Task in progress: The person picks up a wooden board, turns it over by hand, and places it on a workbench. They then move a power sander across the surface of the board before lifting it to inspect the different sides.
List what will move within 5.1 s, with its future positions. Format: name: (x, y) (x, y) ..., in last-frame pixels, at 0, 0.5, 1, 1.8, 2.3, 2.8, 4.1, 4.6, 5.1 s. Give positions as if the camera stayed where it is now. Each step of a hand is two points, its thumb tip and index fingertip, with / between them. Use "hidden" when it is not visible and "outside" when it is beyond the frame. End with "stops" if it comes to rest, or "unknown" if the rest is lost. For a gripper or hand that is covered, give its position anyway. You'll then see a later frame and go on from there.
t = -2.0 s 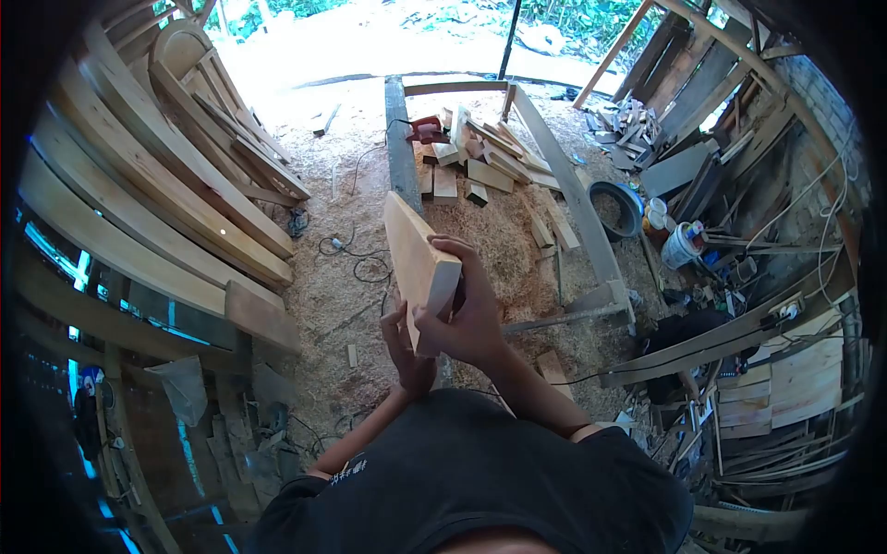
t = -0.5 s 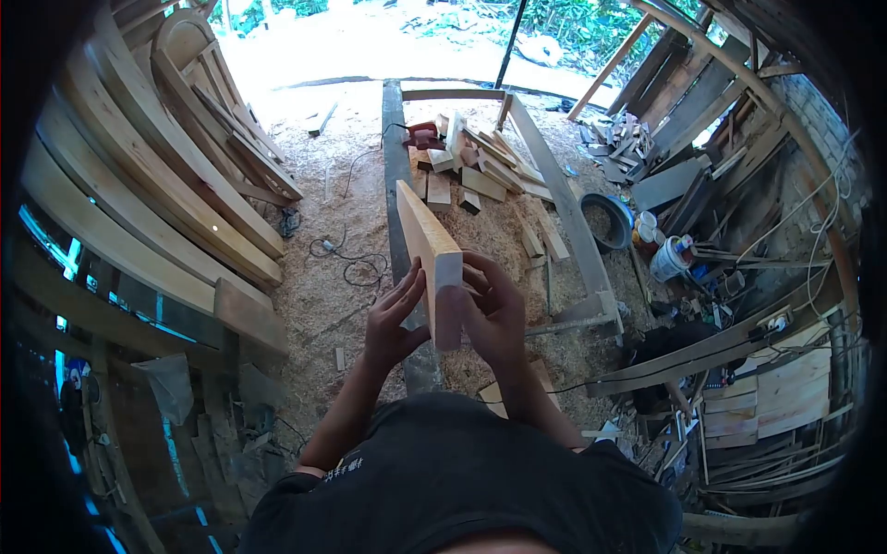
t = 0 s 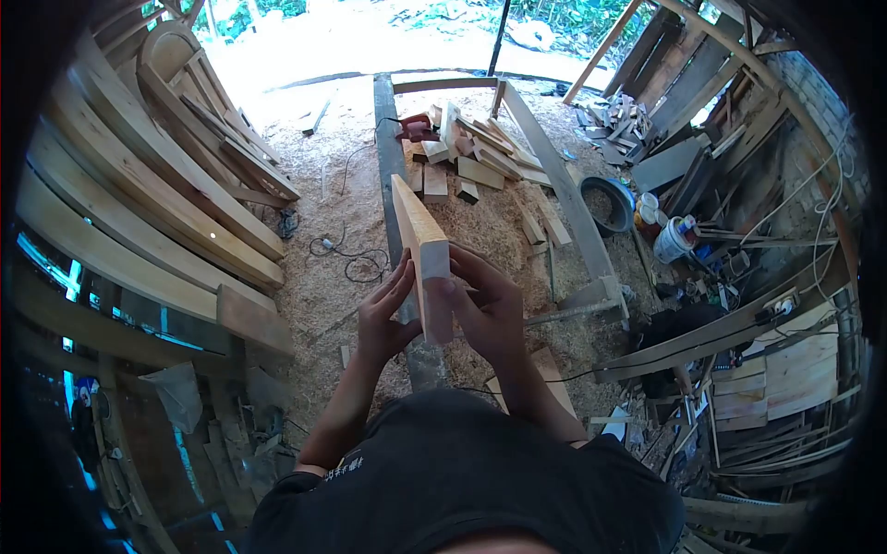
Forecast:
long light wooden board: (421, 242) (424, 240) (429, 241) (432, 236) (430, 235) (430, 236) (433, 226) stops
right hand: (442, 280)/(447, 242) (444, 280)/(445, 243) (456, 279)/(458, 243) (460, 271)/(463, 236) (455, 272)/(458, 236) (455, 273)/(458, 235) (459, 263)/(462, 229) stops

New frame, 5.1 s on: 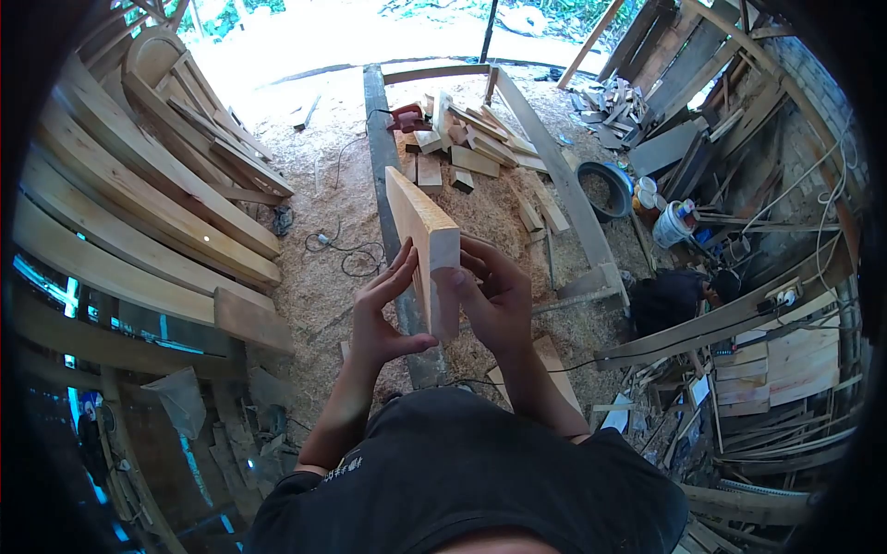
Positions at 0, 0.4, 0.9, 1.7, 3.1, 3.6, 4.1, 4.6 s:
long light wooden board: (421, 233) (421, 235) (417, 252) (396, 292) (321, 283) (321, 285) (328, 281) (329, 281)
left hand: (440, 343)/(414, 251) (442, 344)/(416, 255) (436, 362)/(412, 269) (424, 403)/(406, 324) (339, 371)/(330, 291) unknown
right hand: (450, 272)/(453, 234) (453, 274)/(454, 237) (448, 291)/(455, 249) (412, 358)/(422, 311) (341, 325)/(346, 299) (348, 325)/(354, 298) (354, 321)/(357, 295) (356, 318)/(363, 293)

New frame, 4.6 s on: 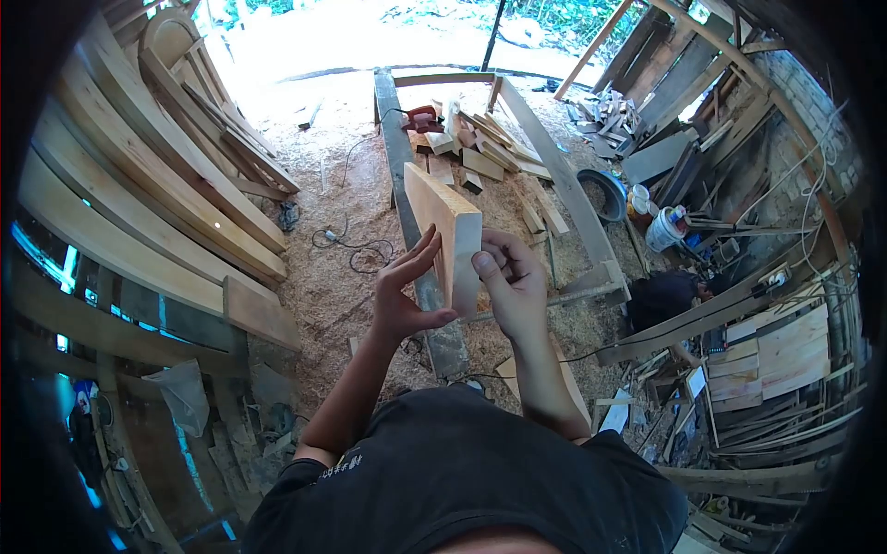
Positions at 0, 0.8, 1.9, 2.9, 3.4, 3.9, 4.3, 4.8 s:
long light wooden board: (442, 224) (440, 230) (447, 226) (477, 216) (476, 215) (469, 216) (466, 216) (462, 215)
right hand: (474, 256)/(477, 236) (477, 260)/(478, 239) (477, 259)/(488, 213) (503, 250)/(500, 215) (502, 249)/(496, 218) (496, 248)/(490, 221) (493, 247)/(487, 221) (482, 249)/(478, 225)

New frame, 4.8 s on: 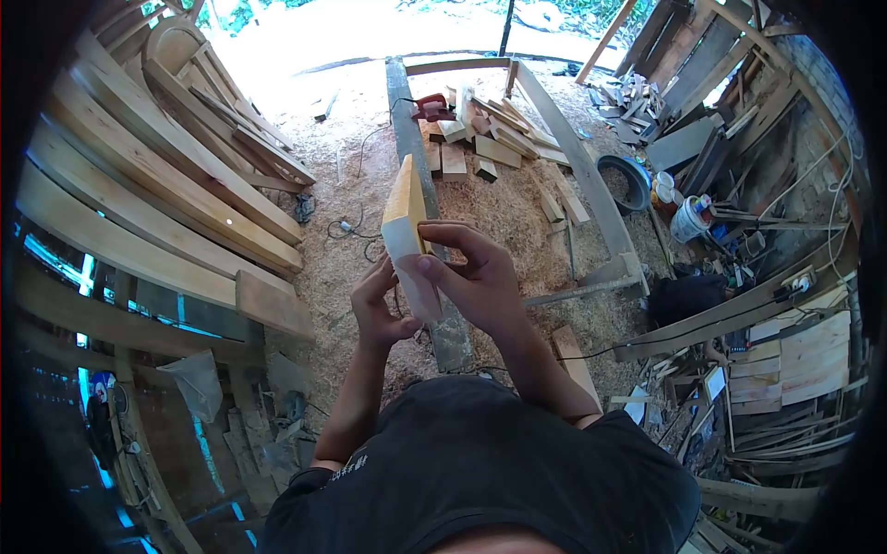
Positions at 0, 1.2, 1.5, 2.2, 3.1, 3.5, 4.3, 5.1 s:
long light wooden board: (407, 222) (428, 244) (437, 246) (407, 279) (427, 334) (397, 276) (323, 209) (333, 63)
left hand: (418, 318)/(406, 251) (422, 337)/(430, 255) (438, 346)/(445, 266) (418, 320)/(420, 280) (414, 274)/(423, 242) (389, 283)/(375, 255) (312, 261)/(299, 267) (323, 77)/(310, 84)
right hand: (420, 259)/(423, 232) (464, 292)/(470, 235) (475, 295)/(487, 248) (452, 329)/(463, 318) (402, 442)/(425, 432) (482, 297)/(417, 235) (343, 292)/(344, 266) (323, 177)/(343, 143)

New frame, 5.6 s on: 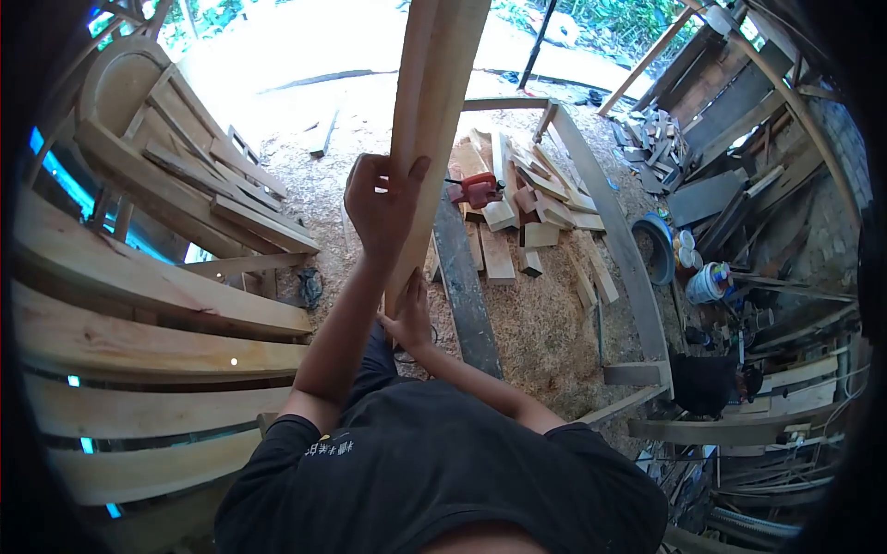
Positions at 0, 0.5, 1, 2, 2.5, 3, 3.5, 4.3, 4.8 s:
long light wooden board: (424, 145) (399, 98) (411, 108) (417, 111) (418, 94) (419, 50) (424, 25) (420, 2) (426, 14)
left hand: (424, 162)/(398, 175) (404, 85)/(390, 93) (414, 102)/(406, 104) (417, 100)/(410, 102) (414, 113)/(422, 110) (400, 39)/(417, 45) (408, 25)/(414, 37) (418, 5)/(412, 13) (431, 25)/(421, 21)
right hand: (377, 312)/(421, 268) (412, 224)/(428, 197) (418, 166)/(429, 155) (427, 133)/(433, 127) (422, 105)/(426, 107) (426, 32)/(419, 37) (428, 4)/(430, 13) (423, 12)/(428, 3) (436, 21)/(437, 14)

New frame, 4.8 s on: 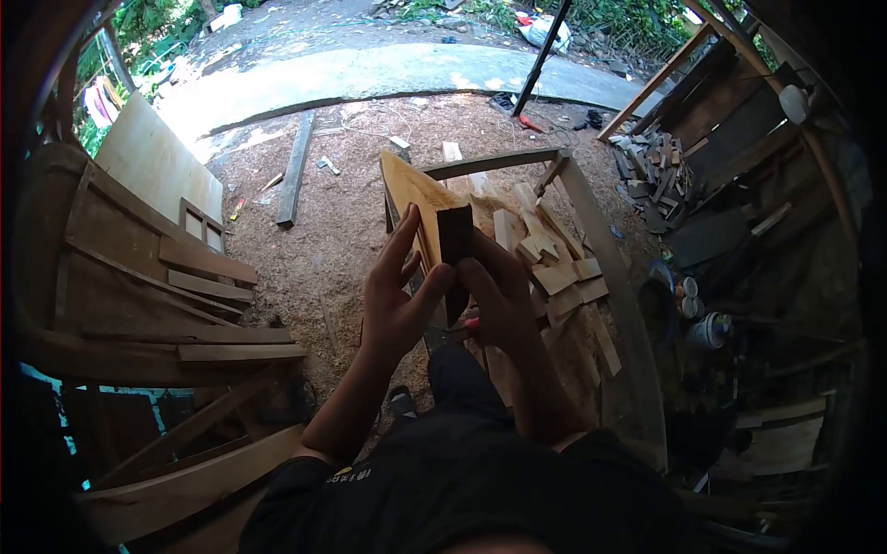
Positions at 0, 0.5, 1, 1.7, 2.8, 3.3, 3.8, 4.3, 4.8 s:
long light wooden board: (428, 215) (429, 222) (434, 276) (436, 343) (424, 308) (424, 283) (425, 274) (429, 270) (435, 264)
left hand: (445, 269)/(413, 210) (439, 288)/(413, 222) (432, 324)/(458, 310) (412, 380)/(419, 350) (377, 340)/(388, 307) (403, 319)/(382, 288) (411, 306)/(392, 274) (418, 309)/(400, 276) (432, 305)/(410, 275)
right hand: (459, 266)/(454, 212) (459, 282)/(460, 216) (479, 347)/(482, 281) (475, 427)/(481, 373) (464, 381)/(489, 332) (470, 332)/(492, 315) (484, 317)/(500, 297) (495, 316)/(507, 293) (506, 307)/(516, 286)

